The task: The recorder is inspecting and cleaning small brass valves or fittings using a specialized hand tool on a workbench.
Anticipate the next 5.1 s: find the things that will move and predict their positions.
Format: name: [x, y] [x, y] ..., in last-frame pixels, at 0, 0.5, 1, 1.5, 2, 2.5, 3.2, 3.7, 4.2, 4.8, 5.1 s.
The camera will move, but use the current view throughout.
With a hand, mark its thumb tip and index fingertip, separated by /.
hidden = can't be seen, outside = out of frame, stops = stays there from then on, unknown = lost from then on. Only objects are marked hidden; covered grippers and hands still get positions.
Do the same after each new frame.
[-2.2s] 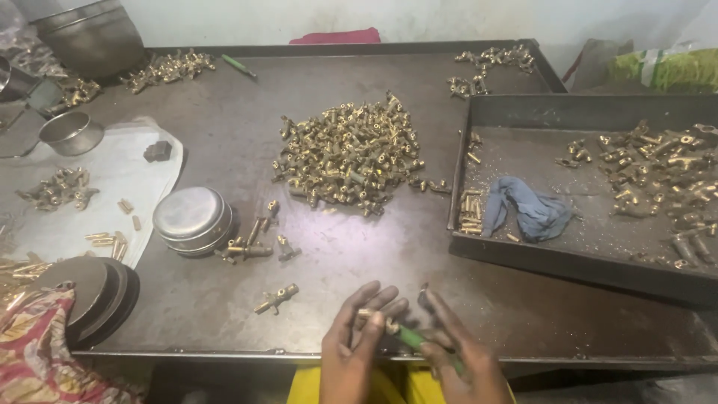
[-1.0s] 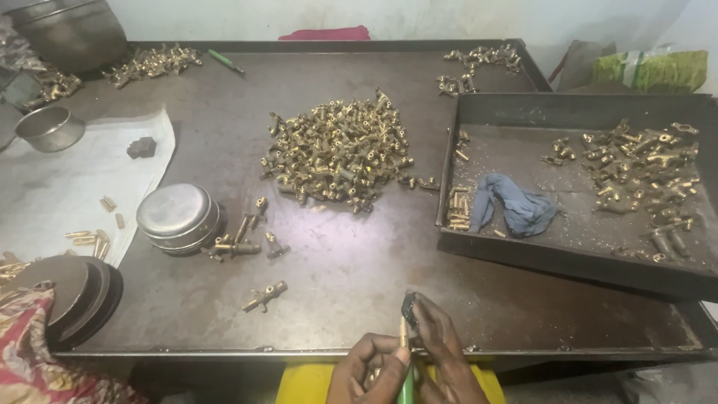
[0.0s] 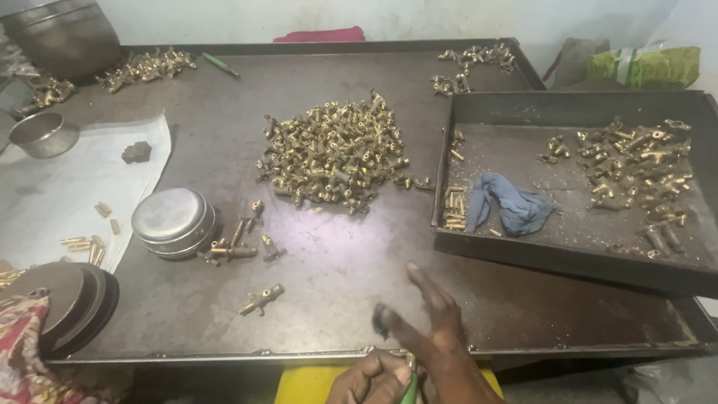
green-handled hand tool: [411, 387] [391, 375] [388, 367] [393, 349] [394, 342] [410, 362] [406, 355] [412, 352] [440, 343] [450, 340] [439, 323]
brass valve: [362, 372] [356, 370] [339, 337] [362, 319] [361, 318] [306, 286] [366, 333] [329, 314] hidden hidden hidden
brass valve: hidden hidden hidden hidden hidden hidden hidden hidden hidden [365, 222] [385, 269]
left hand: [403, 371]/[408, 374] [389, 354]/[393, 349] [315, 295]/[337, 291] [351, 306]/[351, 286] [356, 323]/[358, 291] [308, 297]/[294, 260] [361, 332]/[362, 307] [328, 319]/[323, 292] [119, 197]/[127, 182] [366, 220]/[370, 216] [373, 269]/[382, 258]
right hand: [381, 365]/[373, 323] [407, 339]/[422, 272] [398, 375]/[414, 309] [409, 358]/[422, 290] [410, 352]/[421, 292] [418, 346]/[412, 305] [409, 359]/[424, 300] [409, 351]/[427, 283] [456, 350]/[468, 295] [456, 346]/[474, 290] [440, 332]/[462, 276]

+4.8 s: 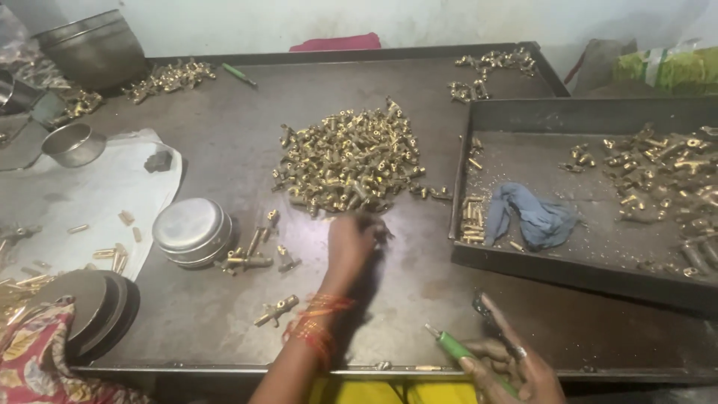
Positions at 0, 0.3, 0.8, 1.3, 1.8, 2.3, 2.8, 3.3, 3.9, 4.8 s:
green-handled hand tool: [462, 355] [450, 338] [441, 360] [433, 350] [425, 375] outside outside outside [398, 380] [411, 370]
brass valve: [376, 230] [395, 281] [400, 315] [391, 326] [366, 365] outside outside outside [341, 348] [372, 354]
left hand: [377, 228]/[380, 224] [382, 280]/[392, 268] [398, 335]/[387, 311] [390, 326]/[377, 291] [373, 369]/[378, 337] [421, 393]/[424, 387] [421, 397]/[425, 394] [420, 393]/[417, 391] [322, 304]/[345, 298] [358, 319]/[370, 302]
right hand: [468, 361]/[488, 303] [451, 348]/[474, 289] [448, 348]/[429, 355] [440, 353]/[444, 314] [431, 383]/[451, 312] [432, 334]/[427, 302] [434, 317]/[444, 283] [443, 327]/[407, 299] [408, 388]/[418, 323] [406, 373]/[413, 314]

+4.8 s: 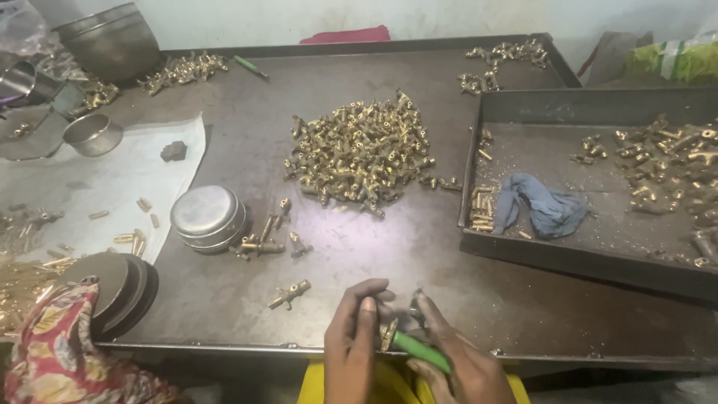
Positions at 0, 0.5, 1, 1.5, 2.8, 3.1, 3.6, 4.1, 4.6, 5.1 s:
green-handled hand tool: [422, 351] [416, 362] [421, 369] [424, 364] [466, 351] [463, 357] [466, 355] [443, 337] [445, 335] [433, 358]
brass valve: [385, 331] [384, 330] [383, 334] [337, 301] [117, 240] [73, 237] stops
brass valve: hidden hidden hidden hidden hidden hidden hidden [386, 310] [400, 313] [380, 343]
left hand: [369, 301]/[381, 285] [372, 321]/[377, 296] [379, 328]/[384, 297] [337, 306]/[329, 271] [129, 253]/[128, 243] [363, 210]/[361, 201] [367, 237]/[366, 245] [356, 321]/[374, 303] [399, 326]/[392, 293] [381, 345]/[391, 318]
right hand: [416, 355]/[424, 297] [426, 358]/[424, 305] [430, 353]/[409, 343] [432, 356]/[440, 298] [469, 358]/[482, 300] [459, 357]/[473, 295] [464, 355]/[480, 295] [433, 341]/[448, 278] [443, 339]/[448, 286] [441, 359]/[459, 299]

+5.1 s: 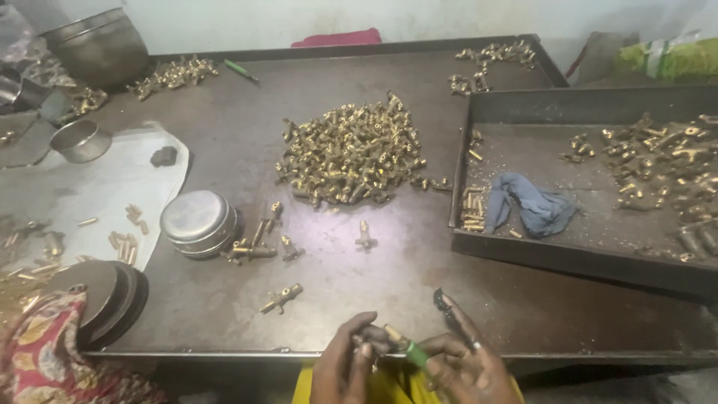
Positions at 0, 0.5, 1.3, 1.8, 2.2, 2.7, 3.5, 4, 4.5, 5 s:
green-handled hand tool: [418, 357] [424, 391] [429, 395] [395, 366] [399, 367] [410, 353] [408, 367] [425, 348] [419, 345] [422, 334]
brass valve: [365, 343] [390, 391] [372, 366] [360, 350] [345, 326] [384, 318] [358, 316] [358, 308] [370, 317] [337, 303]
left hand: [366, 345]/[376, 318] [419, 372]/[419, 367] [417, 385]/[420, 382] [389, 336]/[387, 329] [319, 289]/[341, 284] [367, 304]/[372, 290] [357, 330]/[359, 303] [353, 312]/[352, 280] [368, 319]/[368, 293] [339, 307]/[335, 281]
right hand: [426, 357]/[443, 297] [411, 372]/[431, 299] [394, 370]/[384, 333] [414, 359]/[420, 310] [411, 366]/[425, 307] [426, 360]/[444, 307] [424, 358]/[396, 349] [418, 355]/[434, 282] [414, 349]/[425, 298] [416, 343]/[423, 273]

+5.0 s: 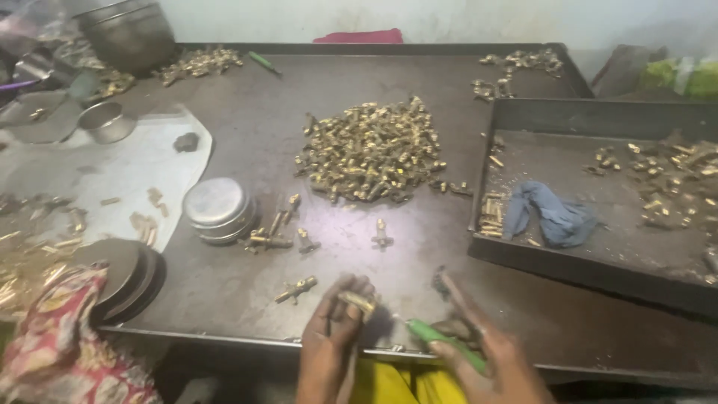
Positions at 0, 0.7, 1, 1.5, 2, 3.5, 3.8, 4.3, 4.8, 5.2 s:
green-handled hand tool: [442, 341] [460, 292] [464, 289] [424, 300] [422, 332] [418, 384] [419, 387] [417, 322] [410, 330] [415, 319]
brass valve: [359, 303] [95, 192] stops
brass valve: [381, 236] [381, 236] [386, 237] [398, 272] [384, 304] [393, 350] [393, 353] [377, 304] [359, 285] [391, 290]
left hand: [361, 308]/[357, 281] [354, 226]/[359, 210] [386, 232]/[386, 229] [387, 268]/[391, 258] [387, 303]/[381, 270] [420, 345]/[428, 350] [423, 350]/[429, 351] [406, 288]/[397, 286] [333, 256]/[353, 247] [382, 278]/[385, 261]
right hand: [435, 349]/[446, 280] [459, 301]/[462, 247] [459, 299]/[467, 245] [433, 315]/[449, 257] [432, 331]/[439, 281] [403, 325]/[389, 285] [413, 295]/[394, 264] [412, 325]/[439, 261] [417, 350]/[439, 282] [432, 336]/[451, 273]

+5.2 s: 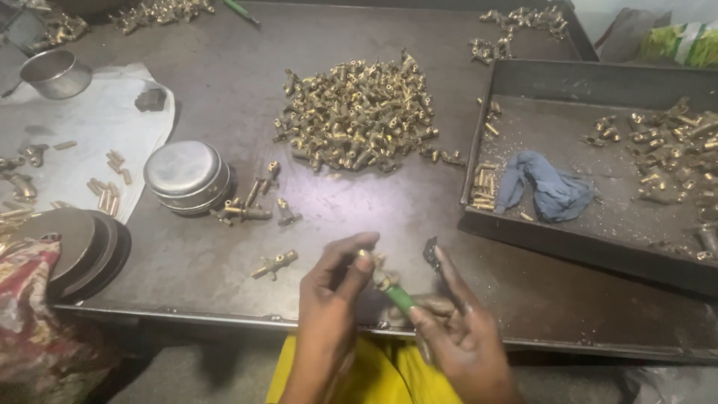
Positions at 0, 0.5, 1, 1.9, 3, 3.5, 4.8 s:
green-handled hand tool: [403, 301] [415, 313] [427, 315] [415, 311] [418, 320] [416, 319] [438, 271]
brass valve: [378, 273] [377, 272] [316, 237] [376, 284] [370, 296] [367, 296] [67, 143]
left hand: [369, 258]/[372, 239] [372, 275]/[377, 241] [316, 246]/[304, 211] [372, 286]/[375, 257] [366, 298]/[367, 272] [366, 299]/[367, 273] [333, 150]/[331, 145]
right hand: [420, 319]/[442, 252] [422, 303]/[418, 253] [438, 312]/[432, 263] [412, 316]/[434, 252] [413, 321]/[431, 266] [408, 320]/[420, 250] [429, 276]/[444, 223]

